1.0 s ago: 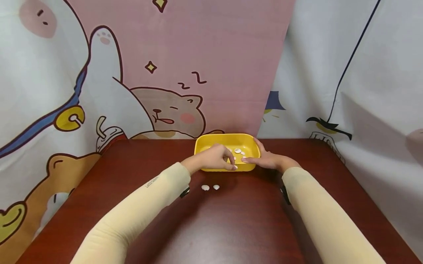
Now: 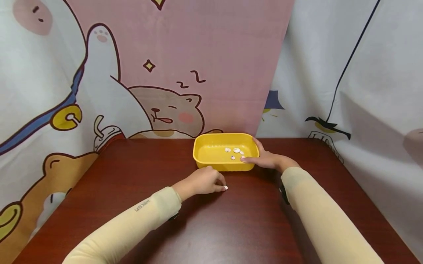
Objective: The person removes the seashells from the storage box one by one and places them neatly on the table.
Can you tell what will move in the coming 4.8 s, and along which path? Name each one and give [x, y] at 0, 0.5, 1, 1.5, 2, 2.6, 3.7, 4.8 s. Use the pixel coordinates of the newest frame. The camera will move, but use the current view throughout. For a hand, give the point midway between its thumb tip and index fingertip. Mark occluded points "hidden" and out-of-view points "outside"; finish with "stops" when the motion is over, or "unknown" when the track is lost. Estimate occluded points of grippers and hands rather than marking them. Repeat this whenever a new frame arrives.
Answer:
small white seashell: [229, 150] [229, 150] [229, 150] [229, 150] [229, 150] [229, 150] [226, 145] [229, 139]
left hand: [230, 190] [230, 190] [232, 189] [237, 171] [231, 150] [231, 150] [231, 147] [234, 141]

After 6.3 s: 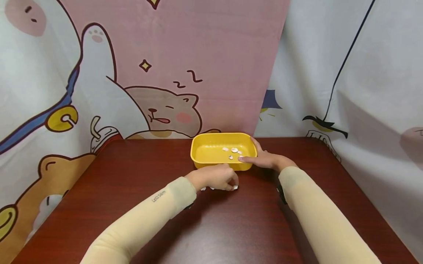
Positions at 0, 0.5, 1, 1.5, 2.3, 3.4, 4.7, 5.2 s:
left hand: [241, 189] [243, 189] [242, 190] [243, 187] [246, 156] [239, 151] stops

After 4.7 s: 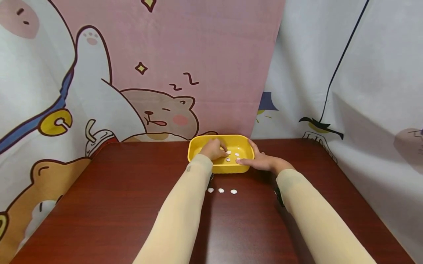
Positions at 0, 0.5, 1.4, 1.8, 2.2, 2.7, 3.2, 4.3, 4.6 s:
larger white seashell: [229, 153] [230, 153] [229, 153] [230, 148] [232, 142] [235, 159] [240, 174] [246, 189] [245, 190]
left hand: [232, 154] [235, 153] [233, 154] [235, 149] [237, 143] [239, 161] [245, 176] [249, 191] [250, 192]

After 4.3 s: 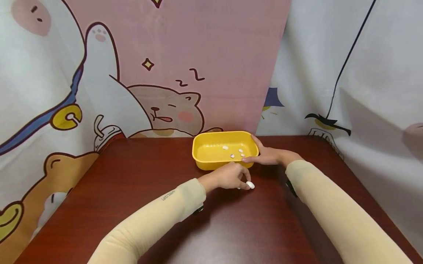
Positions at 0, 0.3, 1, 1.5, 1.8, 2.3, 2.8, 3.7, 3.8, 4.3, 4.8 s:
left hand: [254, 187] [254, 187] [251, 188] [253, 187] [253, 180] [248, 151] [242, 157] [243, 161] [245, 160] [245, 157] [241, 157]

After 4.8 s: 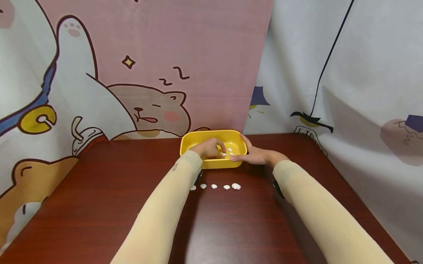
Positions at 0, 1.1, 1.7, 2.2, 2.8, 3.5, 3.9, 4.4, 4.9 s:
small white seashell with a dark edge: [224, 155] [225, 154] [224, 151] [209, 176] [198, 191] [191, 199] [185, 196] stops
left hand: [229, 157] [231, 155] [229, 153] [214, 180] [203, 195] [196, 202] [189, 198] stops

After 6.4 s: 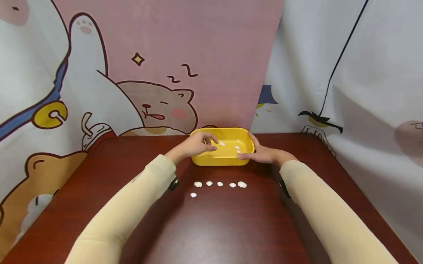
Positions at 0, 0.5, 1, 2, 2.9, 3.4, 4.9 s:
tiny white seashell: [237, 147] [237, 147] [237, 147] [238, 148] [240, 151] [239, 151] [208, 186]
left hand: [221, 147] [238, 145] [243, 148] [242, 150] [244, 149] [242, 151] [214, 189]

